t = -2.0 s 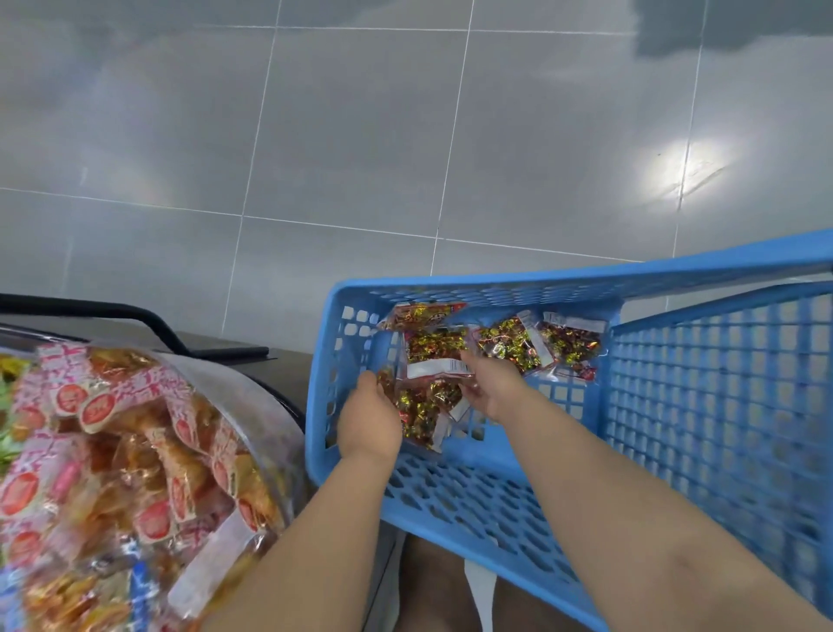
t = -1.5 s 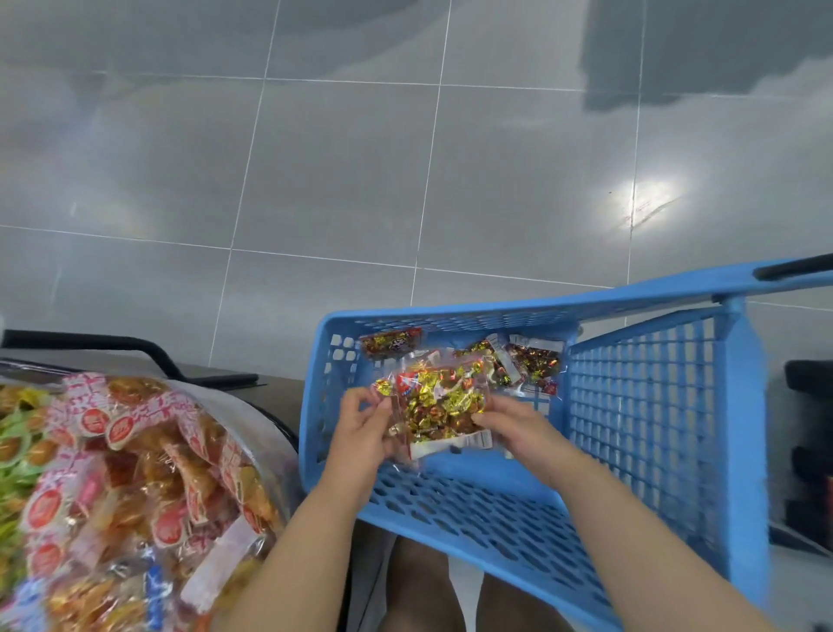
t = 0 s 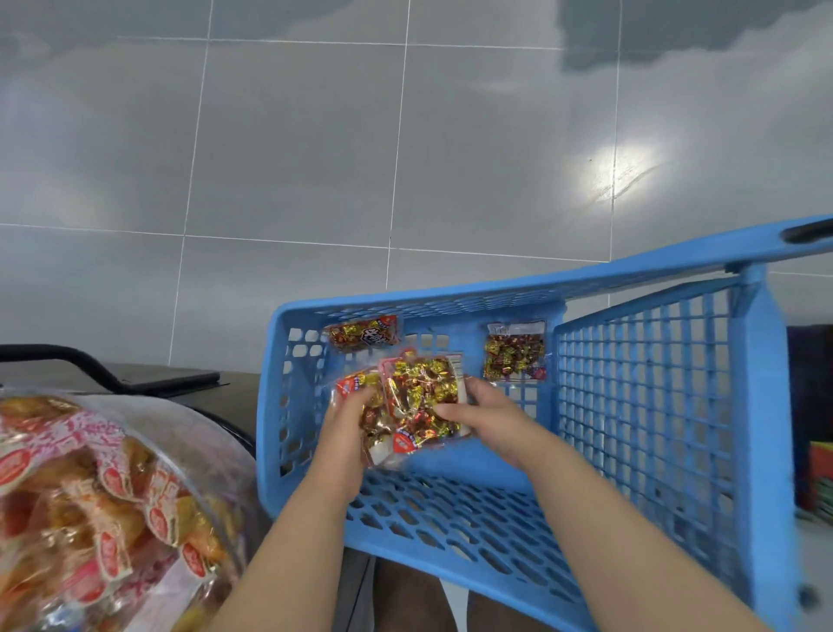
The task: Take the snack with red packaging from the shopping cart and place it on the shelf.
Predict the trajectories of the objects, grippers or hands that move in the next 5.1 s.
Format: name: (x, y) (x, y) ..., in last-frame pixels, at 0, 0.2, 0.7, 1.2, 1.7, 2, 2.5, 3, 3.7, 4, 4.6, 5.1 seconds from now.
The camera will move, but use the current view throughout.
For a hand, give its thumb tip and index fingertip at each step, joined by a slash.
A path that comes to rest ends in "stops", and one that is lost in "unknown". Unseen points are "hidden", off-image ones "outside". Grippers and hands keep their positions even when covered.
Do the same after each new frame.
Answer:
red snack packet: (515, 352) (515, 352) (505, 348) (491, 355) (381, 485) hidden hidden hidden hidden hidden hidden hidden
red snack packet: (424, 399) (395, 396) (375, 403) (355, 408) (173, 578) hidden hidden hidden hidden hidden hidden hidden
red snack packet: (366, 410) (391, 444) hidden hidden hidden hidden hidden hidden hidden hidden hidden hidden
left hand: (377, 381)/(383, 380) (421, 405)/(382, 381) (385, 401)/(357, 386) (367, 405)/(337, 394) (190, 570)/(125, 523) unknown
right hand: (428, 408)/(433, 391) (405, 422)/(413, 403) (496, 361)/(546, 345) (505, 366)/(516, 353) (395, 437)/(395, 382) outside unknown

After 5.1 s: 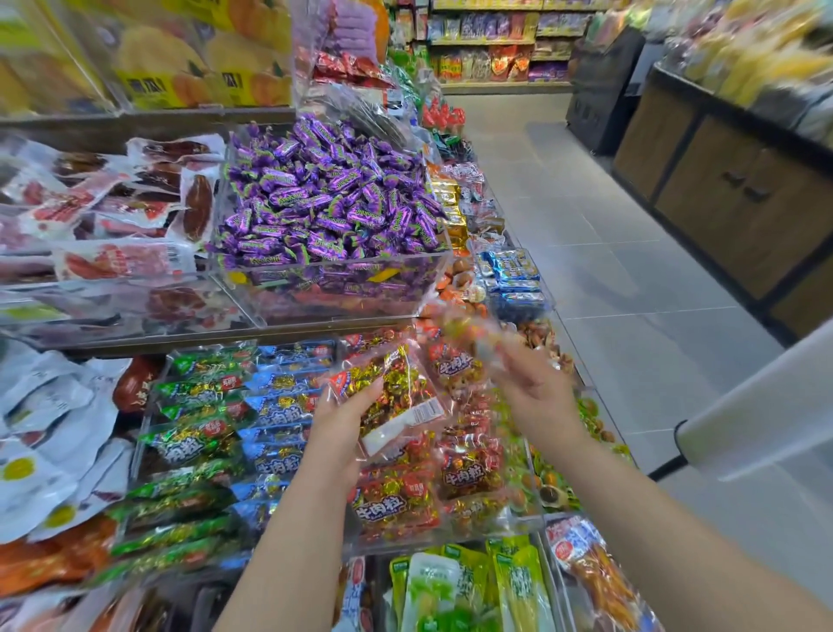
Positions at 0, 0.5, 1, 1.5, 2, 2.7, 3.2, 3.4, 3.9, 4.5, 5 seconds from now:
red snack packet: (471, 332) (418, 392) (452, 361) (454, 360) (457, 347) stops
red snack packet: (388, 396) (368, 386) (373, 392) (377, 391) (400, 390) (428, 402) (453, 384) (449, 385) (452, 384) (450, 381) (448, 379)
red snack packet: hidden hidden hidden hidden hidden (378, 380) (373, 383) (376, 386) (397, 392) (448, 386) (465, 416)
left hand: (384, 380)/(353, 371) (375, 378)/(378, 367) (365, 364)/(348, 365) (372, 363)/(361, 358) (412, 363)/(363, 347) (397, 374)/(387, 362) (344, 357)/(350, 352) (342, 356)/(338, 352) (382, 384)/(388, 368) (403, 365)/(419, 362) (463, 430)/(454, 414)
right hand: (487, 369)/(478, 330) (424, 408)/(450, 332) (472, 376)/(479, 351) (474, 397)/(454, 337) (425, 367)/(431, 372) (414, 409)/(446, 347) (470, 378)/(485, 357) (481, 398)/(463, 350) (480, 412)/(457, 387) (469, 394)/(477, 367) (482, 454)/(462, 377)

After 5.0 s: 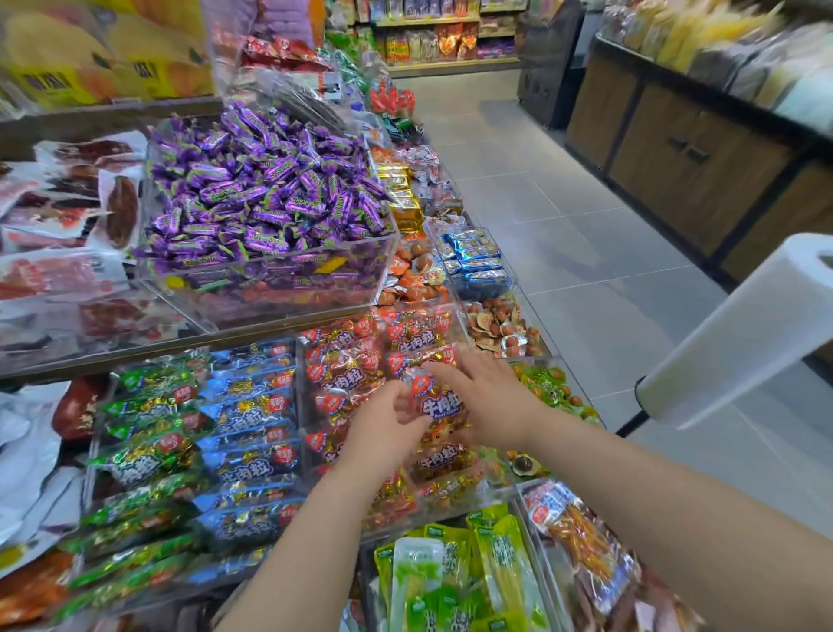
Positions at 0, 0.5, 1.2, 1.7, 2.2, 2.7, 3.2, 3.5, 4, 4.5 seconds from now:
left hand: (429, 412)/(418, 397) (430, 405)/(383, 347) (444, 421)/(453, 417) outside outside outside outside outside outside outside
right hand: (450, 434)/(423, 360) (423, 425)/(403, 350) (487, 405)/(474, 393) outside outside outside outside outside outside outside

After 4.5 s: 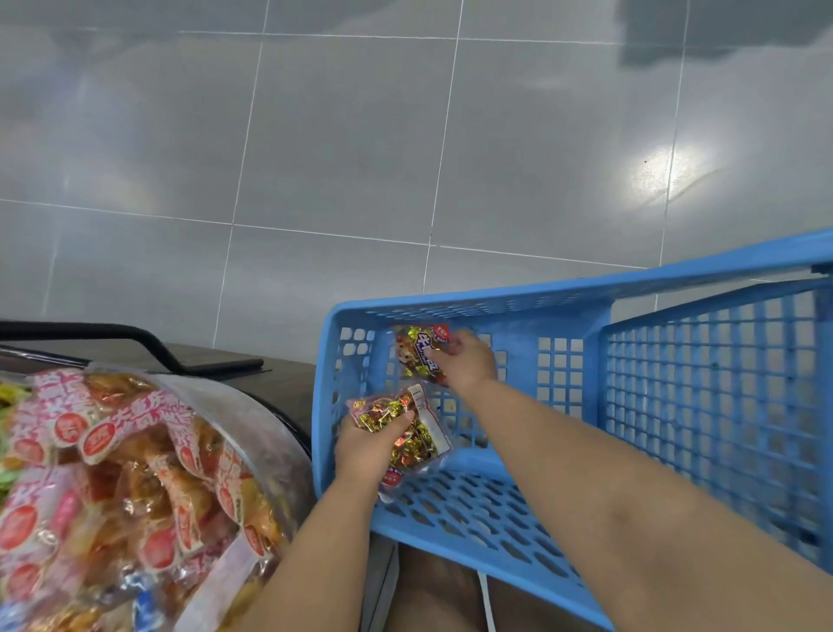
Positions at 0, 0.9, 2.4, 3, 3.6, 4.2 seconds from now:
red snack packet: (424, 352) outside outside outside outside outside
red snack packet: (400, 427) outside hidden hidden hidden outside
right hand: (425, 350)/(443, 338) outside unknown

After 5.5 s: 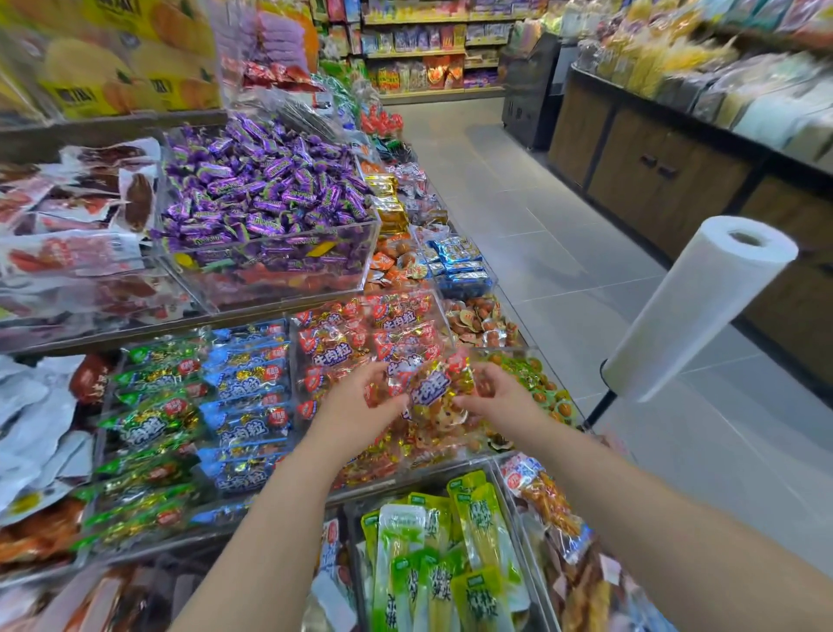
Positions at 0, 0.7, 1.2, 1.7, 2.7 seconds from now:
red snack packet: (439, 388) (428, 420) (428, 421) (425, 433) (425, 433)
left hand: (407, 395)/(388, 357) (420, 421)/(423, 380) (422, 422)/(430, 374) (421, 425)/(407, 356) (388, 426)/(375, 384)
right hand: (450, 403)/(458, 377) (440, 434)/(439, 384) (456, 430)/(428, 368) (433, 422)/(424, 357) (451, 427)/(443, 406)

